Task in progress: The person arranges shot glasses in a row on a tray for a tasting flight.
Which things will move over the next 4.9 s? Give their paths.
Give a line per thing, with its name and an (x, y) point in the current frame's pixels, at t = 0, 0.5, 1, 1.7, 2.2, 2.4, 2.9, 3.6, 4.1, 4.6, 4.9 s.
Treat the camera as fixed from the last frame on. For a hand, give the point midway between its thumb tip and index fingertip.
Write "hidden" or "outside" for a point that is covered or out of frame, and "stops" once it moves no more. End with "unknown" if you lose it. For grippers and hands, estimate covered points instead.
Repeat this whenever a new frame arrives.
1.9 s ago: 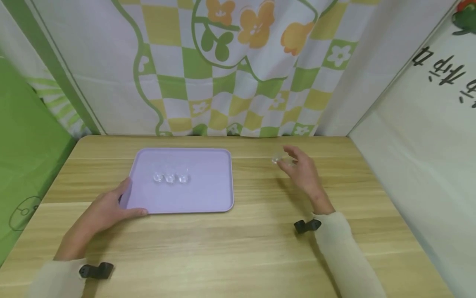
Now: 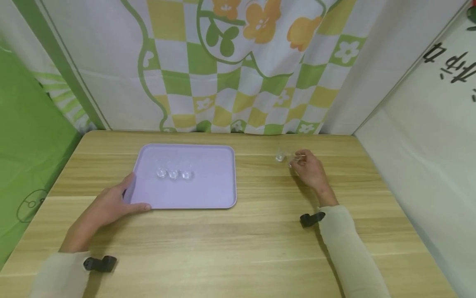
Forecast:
clear shot glass: (294, 160) (293, 159) (294, 160) (290, 163) (277, 166) (268, 167) (250, 166) (230, 164) (215, 166) (204, 168) (201, 169)
right hand: (296, 158) (296, 157) (296, 158) (292, 160) (278, 162) (269, 164) (250, 162) (232, 164) (217, 166) (207, 167) (204, 168)

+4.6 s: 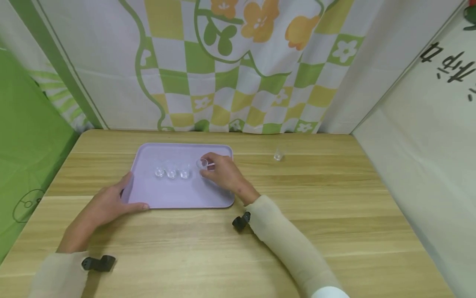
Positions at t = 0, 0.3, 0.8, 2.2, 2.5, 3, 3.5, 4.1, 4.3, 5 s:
right hand: (205, 166) (202, 167) (201, 168) (205, 167) (212, 165) (232, 162) (254, 161) (280, 156) (286, 153) (286, 151)

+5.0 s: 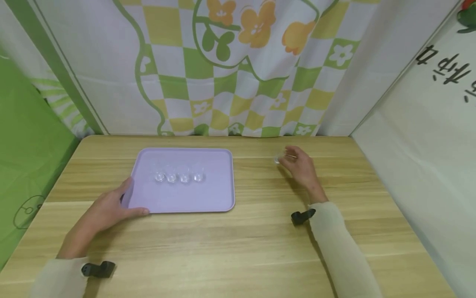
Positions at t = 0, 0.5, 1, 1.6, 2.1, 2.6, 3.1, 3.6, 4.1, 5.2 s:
clear shot glass: (278, 156) (279, 156) (278, 157) (280, 157) (271, 159) (254, 161) (238, 165) (224, 170) (216, 172) (213, 173)
right hand: (285, 153) (282, 154) (282, 154) (282, 154) (272, 155) (255, 159) (239, 164) (226, 170) (219, 171) (218, 172)

